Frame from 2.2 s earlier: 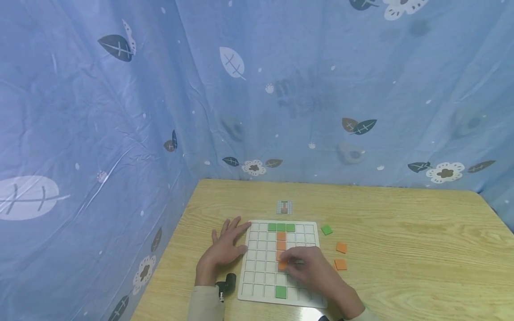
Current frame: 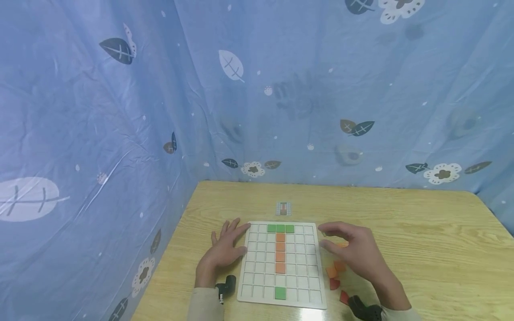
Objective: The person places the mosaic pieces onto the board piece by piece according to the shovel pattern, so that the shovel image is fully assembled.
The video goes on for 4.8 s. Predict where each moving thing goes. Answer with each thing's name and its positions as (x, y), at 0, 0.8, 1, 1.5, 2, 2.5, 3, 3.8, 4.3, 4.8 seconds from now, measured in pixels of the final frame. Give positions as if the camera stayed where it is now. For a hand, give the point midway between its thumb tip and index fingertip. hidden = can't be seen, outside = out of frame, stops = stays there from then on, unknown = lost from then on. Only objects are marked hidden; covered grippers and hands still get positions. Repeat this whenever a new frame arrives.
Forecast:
orange square tile: (341, 245) (341, 245) (341, 245) (341, 245) (341, 248) (340, 248) (340, 246) (323, 245) (307, 253) (298, 261)
right hand: (321, 238) (350, 238) (349, 242) (345, 248) (342, 250) (342, 250) (343, 248) (327, 246) (311, 254) (300, 263)

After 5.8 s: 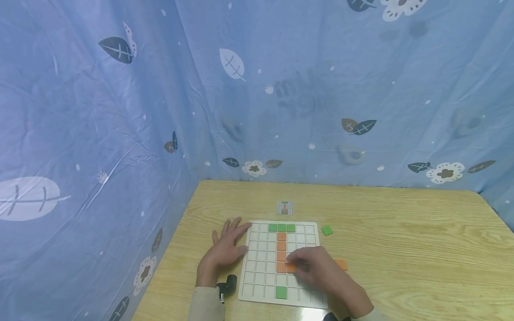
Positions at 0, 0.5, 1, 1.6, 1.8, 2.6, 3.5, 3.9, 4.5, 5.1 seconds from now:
orange square tile: (342, 264) (342, 264) (342, 264) (342, 264) (342, 264) (341, 264) (333, 254) (313, 250) (293, 252) (277, 258)
right hand: (293, 268) (300, 260) (318, 247) (349, 251) (348, 255) (343, 265) (337, 257) (317, 252) (296, 255) (280, 260)

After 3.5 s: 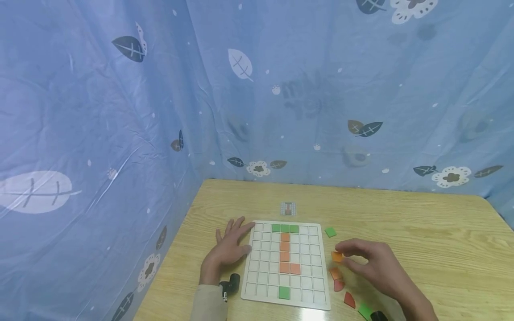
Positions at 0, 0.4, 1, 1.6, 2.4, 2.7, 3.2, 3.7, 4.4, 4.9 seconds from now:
orange square tile: (337, 256) (317, 251) (296, 253) (281, 258) (273, 267) stops
right hand: (342, 258) (321, 253) (300, 255) (284, 261) (275, 267) (274, 267) (291, 261) (324, 255) (337, 271) (337, 274)

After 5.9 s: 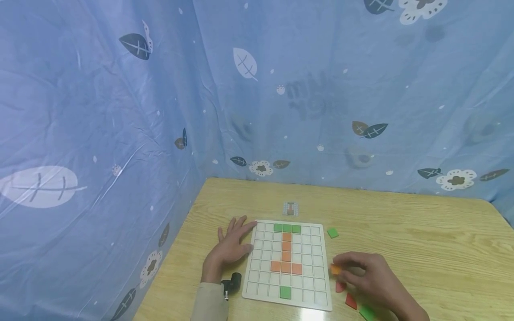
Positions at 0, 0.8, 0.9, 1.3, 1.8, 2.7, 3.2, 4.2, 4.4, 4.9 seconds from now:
orange square tile: (336, 269) (318, 264) (313, 265) (298, 270) (288, 278) stops
right hand: (337, 272) (320, 266) (316, 267) (301, 273) (289, 281) (287, 281) (290, 273) (336, 226) (336, 229) (335, 234)

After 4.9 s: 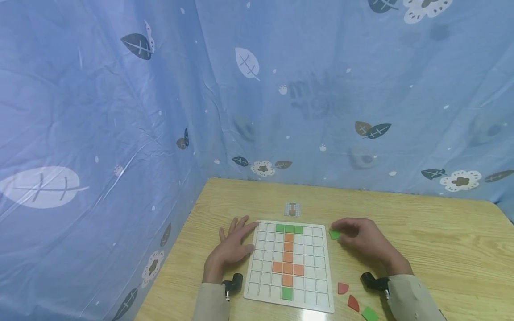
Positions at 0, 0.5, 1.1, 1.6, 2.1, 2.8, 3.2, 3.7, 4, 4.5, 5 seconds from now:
green square tile: (335, 235) (333, 235) (336, 237) (326, 244) (315, 256) (298, 263) (290, 268) (284, 272) (281, 275) (278, 279) (276, 279)
right hand: (337, 235) (336, 235) (339, 236) (331, 247) (320, 259) (301, 267) (293, 271) (285, 276) (283, 280) (279, 282) (277, 282)

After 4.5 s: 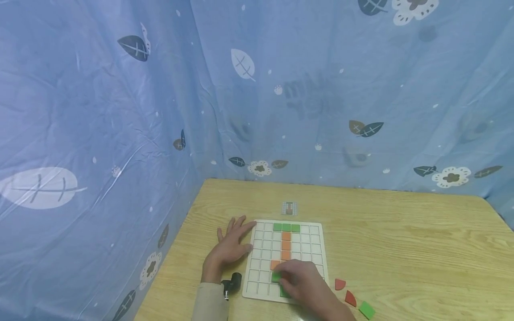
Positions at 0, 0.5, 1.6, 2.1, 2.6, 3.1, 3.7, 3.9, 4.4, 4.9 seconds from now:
green square tile: (367, 309) (367, 309) (367, 309) (367, 309) (366, 307) (367, 306) (356, 285) (343, 276) (323, 263) (306, 260)
right hand: (278, 280) (276, 280) (337, 291) (367, 306) (366, 312) (369, 311) (361, 288) (349, 279) (327, 266) (311, 264)

